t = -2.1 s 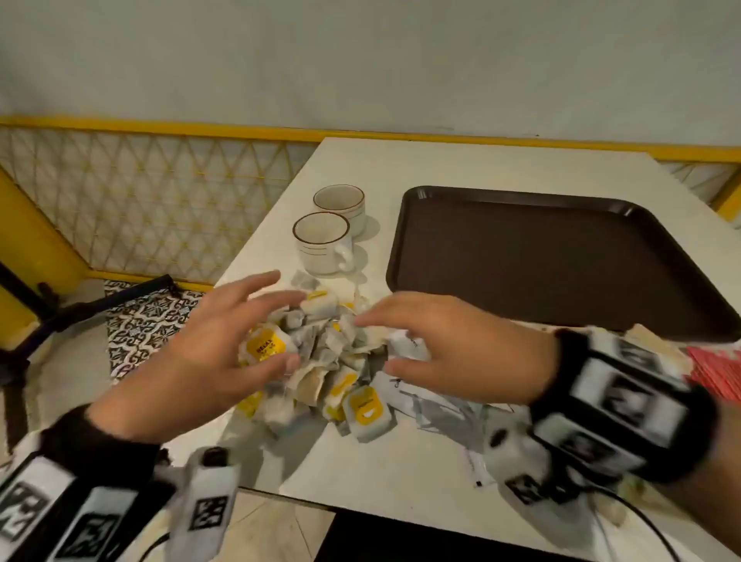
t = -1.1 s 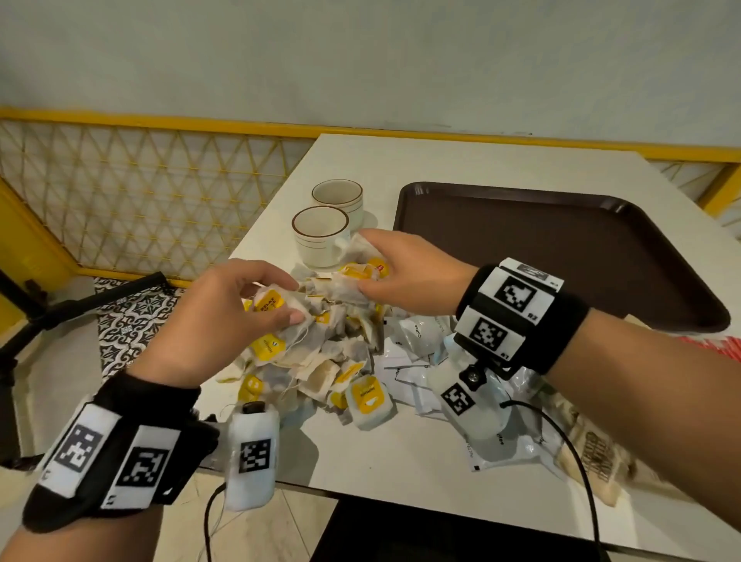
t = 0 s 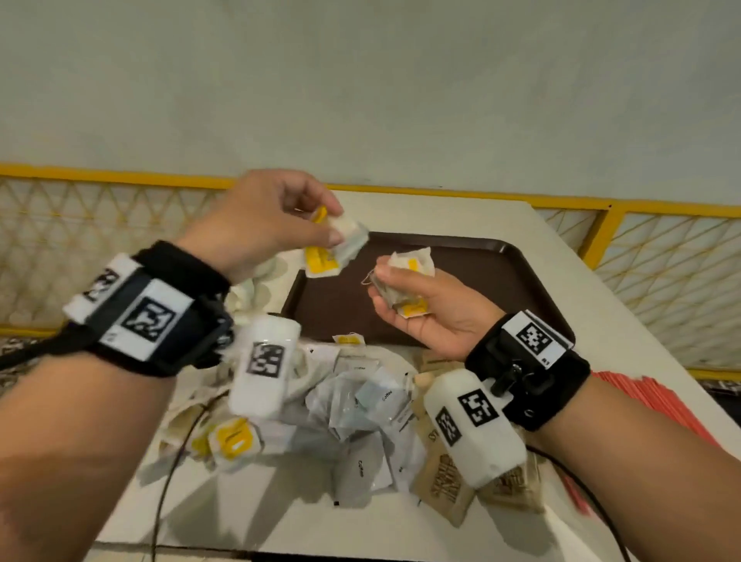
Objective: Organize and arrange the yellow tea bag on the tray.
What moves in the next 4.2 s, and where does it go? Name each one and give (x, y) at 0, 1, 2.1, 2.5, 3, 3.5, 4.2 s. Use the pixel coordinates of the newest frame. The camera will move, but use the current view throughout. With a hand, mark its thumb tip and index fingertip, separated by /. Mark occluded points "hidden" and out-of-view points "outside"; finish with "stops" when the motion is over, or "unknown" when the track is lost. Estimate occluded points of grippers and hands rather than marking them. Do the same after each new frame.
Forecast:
bunch of yellow-tagged tea bags: (331, 246) (373, 212) (403, 202) (414, 215) (417, 212) (435, 206) (420, 201)
handful of yellow-tagged tea bags: (405, 282) (435, 213) (489, 187) (483, 186) (474, 188) (497, 181) (484, 175)
left hand: (338, 244)/(340, 215) (393, 204)/(396, 171) (404, 199)/(407, 195) (411, 217)/(423, 191) (411, 201)/(407, 192) (423, 188)/(434, 186) (418, 182)/(425, 183)
right hand: (376, 270)/(377, 261) (390, 204)/(383, 198) (446, 185)/(444, 179) (448, 191)/(451, 180) (433, 198)/(441, 188) (454, 187)/(459, 178) (437, 198)/(446, 175)

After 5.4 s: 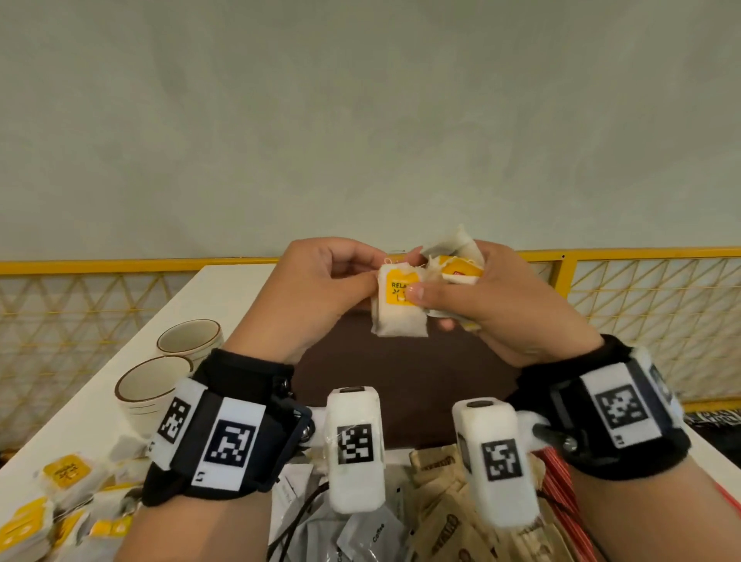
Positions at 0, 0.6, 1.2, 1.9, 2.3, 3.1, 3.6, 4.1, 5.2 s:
bunch of yellow-tagged tea bags: (399, 301) (395, 291) (381, 313) (375, 279) (378, 271) (382, 285) (399, 300) (396, 280) (383, 286)
handful of yellow-tagged tea bags: (454, 268) (448, 274) (427, 299) (442, 296) (448, 281) (458, 272) (448, 268) (428, 302) (453, 281)
left hand: (381, 277)/(396, 268) (394, 282)/(397, 250) (396, 283)/(401, 292) (382, 275)/(379, 277) (386, 271)/(386, 270) (374, 279)/(361, 252) (383, 287)/(404, 287) (426, 295)/(417, 301) (397, 278)/(397, 278)
right hand: (402, 291)/(404, 266) (399, 289)/(403, 275) (402, 258)/(390, 266) (422, 246)/(415, 264) (409, 267)/(411, 259) (411, 276)/(410, 266) (404, 271)/(407, 260) (416, 242)/(393, 261) (411, 275)/(424, 262)

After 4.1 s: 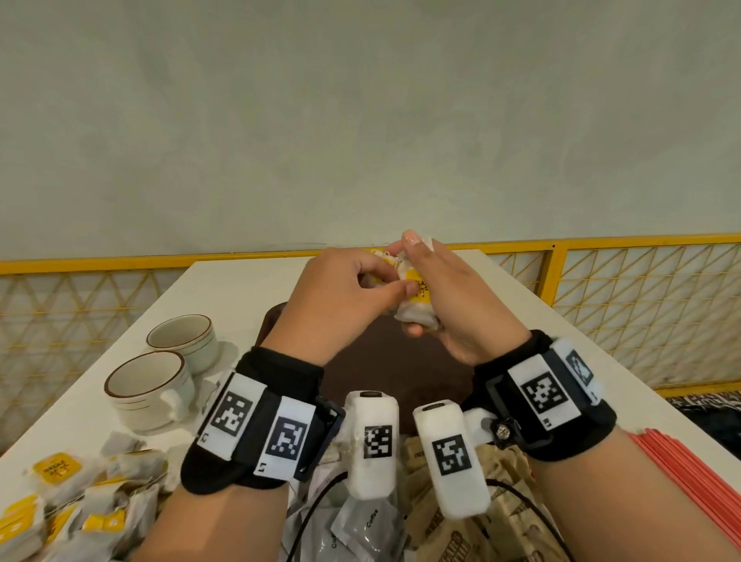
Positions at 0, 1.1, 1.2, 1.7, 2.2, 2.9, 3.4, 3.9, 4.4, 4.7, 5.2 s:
bunch of yellow-tagged tea bags: (386, 269) (373, 275) (370, 273) (391, 277) (389, 290) (383, 281) (378, 268) (373, 264) (379, 270) (395, 281) (400, 283)
handful of yellow-tagged tea bags: (418, 290) (442, 268) (449, 266) (440, 263) (429, 285) (431, 284) (436, 270) (449, 250) (459, 257) (442, 254) (449, 271)
left hand: (415, 283)/(406, 290) (386, 266)/(387, 267) (377, 264)/(386, 260) (370, 270)/(384, 251) (410, 256)/(402, 291) (390, 269)/(396, 276) (387, 259)/(396, 255) (367, 250)/(390, 251) (370, 269)/(387, 264) (379, 267)/(384, 266) (383, 269)/(404, 285)
right hand: (405, 230)/(383, 251) (400, 264)/(413, 250) (402, 262)/(418, 249) (391, 264)/(408, 242) (412, 236)/(393, 250) (409, 239)/(391, 254) (396, 263)/(393, 262) (418, 248)/(422, 247) (421, 252)/(425, 251) (401, 252)/(406, 253) (438, 220)/(424, 236)

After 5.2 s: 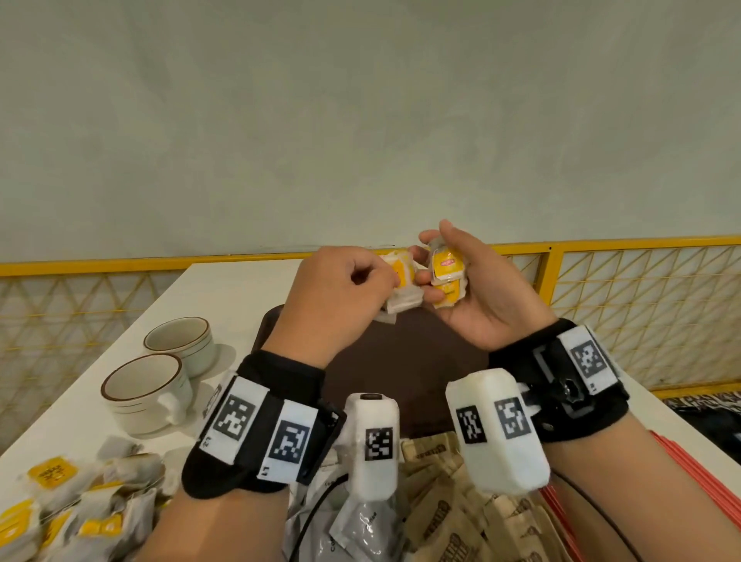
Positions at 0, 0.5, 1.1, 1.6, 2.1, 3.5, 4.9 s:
bunch of yellow-tagged tea bags: (398, 285) (391, 287) (411, 332) (388, 300) (377, 307) (366, 338) (360, 288)
handful of yellow-tagged tea bags: (447, 273) (443, 259) (428, 260) (418, 256) (416, 287) hidden hidden
single yellow-tagged tea bag: hidden hidden hidden hidden hidden (403, 317) (421, 307)
left hand: (382, 272)/(402, 288) (434, 292)/(410, 288) (438, 298)/(425, 317) (392, 272)/(397, 285) (385, 275)/(388, 290) (378, 317)/(382, 321) (359, 281)/(369, 279)
right hand: (436, 223)/(422, 239) (419, 254)/(429, 225) (412, 239)/(420, 231) (403, 258)/(399, 233) (396, 283)/(400, 267) (400, 307)/(387, 280) (420, 288)/(425, 285)

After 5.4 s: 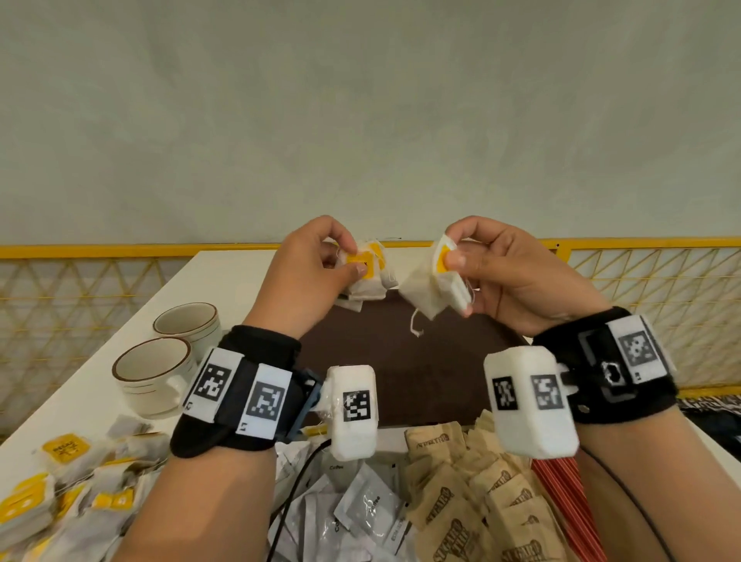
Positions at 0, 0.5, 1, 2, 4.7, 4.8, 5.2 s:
bunch of yellow-tagged tea bags: (366, 273) (318, 262) (293, 271) (296, 305) (290, 306) (290, 309) (287, 311)
single yellow-tagged tea bag: (437, 282) (347, 294) (302, 302) (288, 352) stops
left hand: (364, 264)/(353, 254) (319, 263)/(321, 241) (291, 282)/(295, 270) (283, 294)/(288, 293) unknown
right hand: (451, 255)/(446, 244) (347, 294)/(340, 273) (306, 299)/(300, 287) (318, 300)/(313, 294) (315, 301)/(305, 300) (313, 300)/(307, 301) (303, 319)/(299, 309)

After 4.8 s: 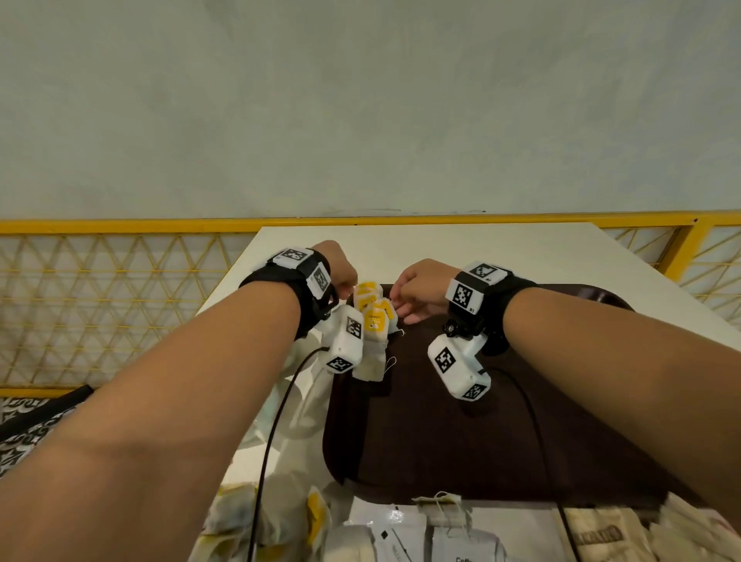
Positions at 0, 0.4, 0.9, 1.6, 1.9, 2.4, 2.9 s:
single yellow-tagged tea bag: (370, 362) (370, 362) (370, 362) (370, 368) (366, 376) (371, 372) (377, 332)
left hand: (350, 290)/(346, 293) (352, 301)/(355, 299) (347, 307)/(345, 304) (355, 335)/(341, 323) (356, 326)/(344, 314) (339, 329)/(344, 321) (369, 357)/(379, 335)
right hand: (400, 301)/(395, 304) (389, 326)/(386, 315) (384, 322)/(382, 313) (384, 377)/(365, 362) (371, 375)/(371, 376) (366, 379)/(364, 358) (387, 330)/(379, 330)

